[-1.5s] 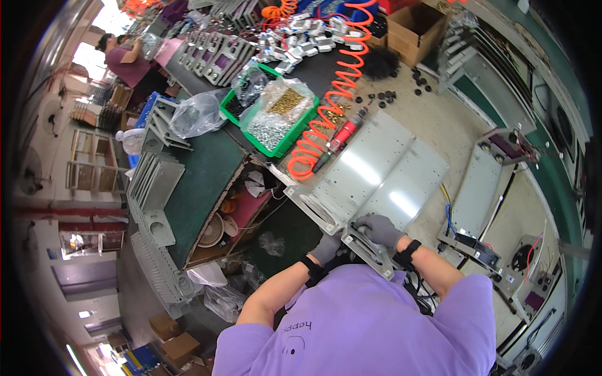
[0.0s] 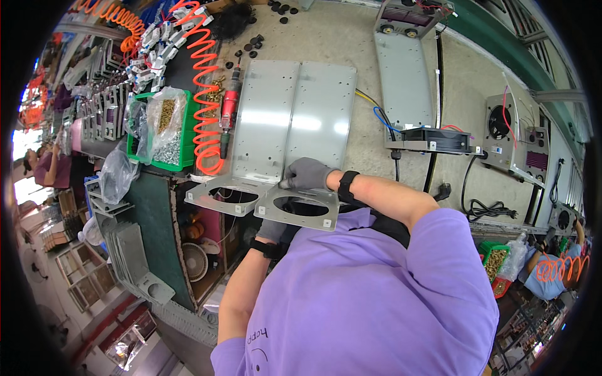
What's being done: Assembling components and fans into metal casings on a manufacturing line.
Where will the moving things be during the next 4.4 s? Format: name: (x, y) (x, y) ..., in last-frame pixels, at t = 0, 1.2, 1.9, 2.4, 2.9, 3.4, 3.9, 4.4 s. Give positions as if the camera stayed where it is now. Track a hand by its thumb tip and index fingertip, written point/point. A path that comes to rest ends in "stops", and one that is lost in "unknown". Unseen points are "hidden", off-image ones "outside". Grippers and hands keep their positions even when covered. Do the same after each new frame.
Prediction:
grey L-shaped metal casing: (318, 141) (318, 139) (323, 137) (332, 132) (327, 128) (326, 119) (328, 118) (329, 111)
left hand: (290, 194)/(294, 189) (286, 190)/(293, 189) (284, 189)/(292, 188) (286, 188)/(294, 186) (296, 184)/(302, 181) (295, 180)/(305, 183) (298, 178)/(306, 181) (303, 174)/(299, 173)
right hand: (287, 188)/(291, 183) (285, 178)/(300, 185) (294, 175)/(293, 177) (299, 178)/(293, 173) (302, 179)/(297, 175) (306, 171)/(295, 165) (310, 172)/(297, 166) (299, 174)/(298, 166)

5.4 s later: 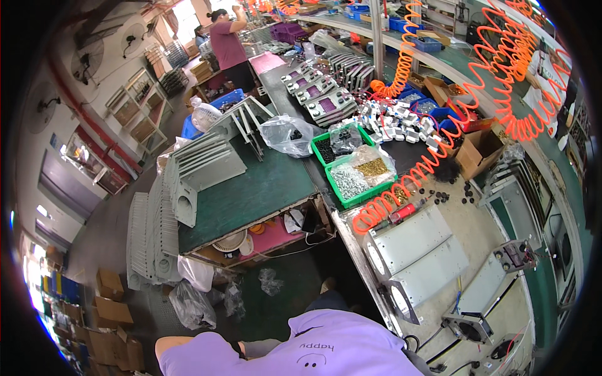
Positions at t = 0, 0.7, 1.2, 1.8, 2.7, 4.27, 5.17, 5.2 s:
left hand: (285, 347)/(291, 351) (278, 339)/(280, 342) (275, 335)/(276, 337) (276, 337)/(271, 341) (350, 258)/(352, 251) (355, 260)/(356, 260) stops
right hand: (397, 361)/(398, 353) (397, 365)/(397, 357) (399, 365)/(399, 358) (404, 366)/(403, 361) (375, 253)/(373, 251) (364, 254)/(362, 251) (369, 250)/(366, 251) (370, 247)/(366, 246)

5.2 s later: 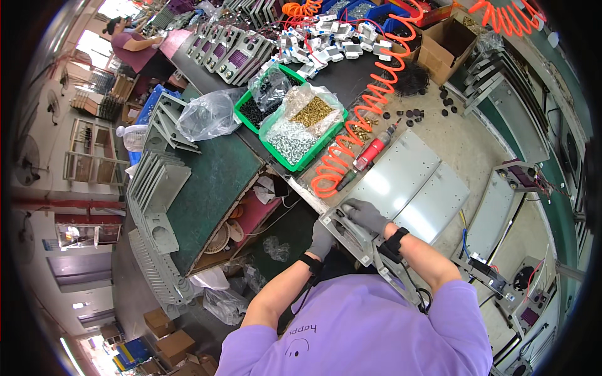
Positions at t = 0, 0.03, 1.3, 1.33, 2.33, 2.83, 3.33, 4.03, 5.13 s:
grey L-shaped metal casing: (384, 188) (383, 188) (387, 185) (387, 183) (387, 184) (381, 182) (386, 185) (390, 179) (364, 188)
small white glue bottle: hidden hidden hidden hidden hidden hidden (427, 368) (423, 360) (403, 256)
left hand: (335, 218)/(337, 213) (335, 217)/(337, 213) (339, 215)/(342, 211) (339, 215)/(341, 212) (335, 211)/(343, 208) (331, 214)/(329, 217) (347, 242)/(355, 222) (356, 231)/(362, 225) (298, 211)/(301, 211)
right hand: (344, 208)/(343, 206) (344, 205)/(341, 201) (344, 212)/(343, 208) (344, 213)/(343, 210) (344, 218)/(340, 208) (433, 294)/(433, 286) (370, 329)/(377, 326) (420, 351)/(421, 356) (398, 259)/(392, 250)

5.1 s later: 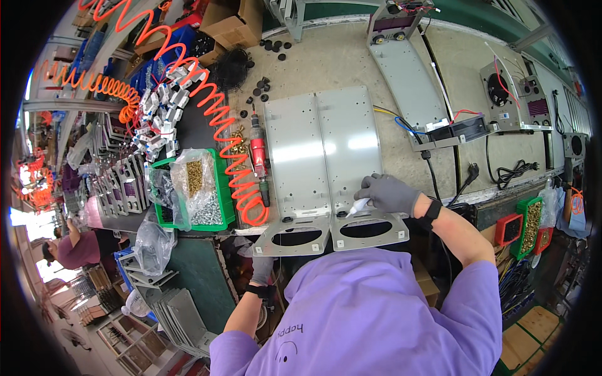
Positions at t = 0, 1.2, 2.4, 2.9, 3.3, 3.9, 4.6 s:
grey L-shaped metal casing: (354, 169) (354, 169) (354, 169) (354, 169) (354, 169) (354, 169) (358, 140)
grey L-shaped metal casing: (296, 174) (297, 176) (300, 174) (306, 171) (332, 170) (312, 162) (305, 142)
small white glue bottle: (360, 205) (355, 202) (300, 206) (433, 192) (493, 247) (495, 242) (495, 242)
left hand: (271, 243)/(273, 240) (278, 248)/(278, 245) (281, 253)/(281, 249) (315, 233)/(315, 217) (319, 227)/(320, 218) (305, 214)/(304, 206) (299, 179)/(296, 176)
right hand: (371, 201)/(359, 199) (366, 200)/(354, 198) (314, 206)/(304, 205) (414, 205)/(411, 184) (481, 245)/(485, 244) (433, 243)/(445, 228) (347, 198)/(372, 175)

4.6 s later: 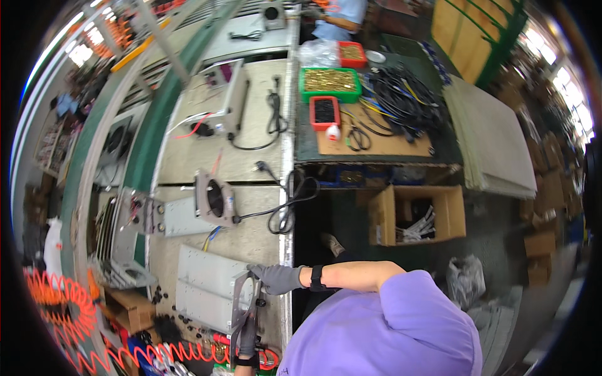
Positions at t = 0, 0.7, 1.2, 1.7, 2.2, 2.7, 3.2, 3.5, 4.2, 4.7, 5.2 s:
pair of black fans with white leads: (414, 221) (414, 221) (404, 240) (410, 240) (427, 212) (425, 215) (299, 233) (148, 293) (220, 291) stops
bundled black power cord: hidden hidden hidden hidden hidden hidden hidden hidden hidden (428, 102) (419, 93)
left hand: (251, 316)/(250, 316) (292, 325)/(290, 322) (335, 307)/(333, 308) (334, 289)/(333, 290) (334, 297)/(335, 296) (320, 318)/(322, 317) (301, 355)/(302, 352) (298, 363)/(299, 360) (292, 332)/(292, 329) (311, 267)/(310, 265) (303, 257)/(302, 258)
right hand: (265, 288)/(252, 264) (431, 229)/(431, 229) (414, 228)/(422, 230) (418, 227)/(419, 230) (442, 216)/(437, 222) (446, 199)/(447, 203) (345, 123)/(326, 124) (101, 215)/(111, 204) (271, 218)/(264, 206) (435, 131)/(433, 132) (425, 95)/(436, 89)

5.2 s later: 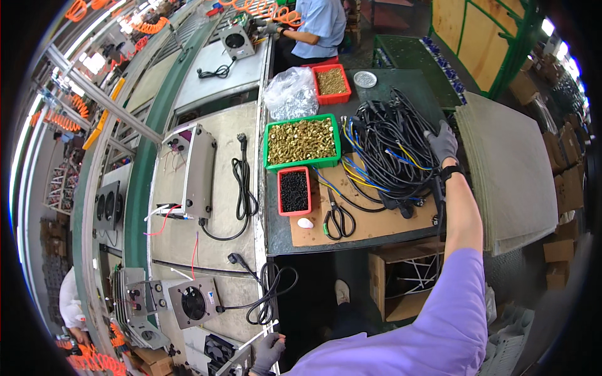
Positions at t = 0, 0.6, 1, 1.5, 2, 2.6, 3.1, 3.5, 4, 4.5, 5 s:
bundled black power cord: (419, 132) (433, 143) (313, 244) (228, 307) (127, 372) (178, 375) stops
bundled black power cord: (404, 139) (404, 139) (404, 139) (437, 142) (423, 199) (238, 354) (243, 338) (251, 326) (257, 318) (260, 315) (262, 312)
left hand: (283, 340)/(284, 338) (320, 295)/(318, 286) (325, 251)/(326, 235) (226, 329)/(236, 307) outside outside outside (273, 374)/(280, 370) (271, 369)/(276, 363) (268, 365)/(274, 361) (270, 360)/(274, 358)
right hand: (426, 133)/(442, 120) (441, 156)/(447, 154) (405, 199)/(415, 178) (450, 154)/(450, 154) (459, 235)/(450, 258) (247, 352)/(247, 346) outside/(268, 373) outside/(285, 372) (284, 369)/(281, 365) (279, 369)/(278, 364) (277, 368)/(278, 364)

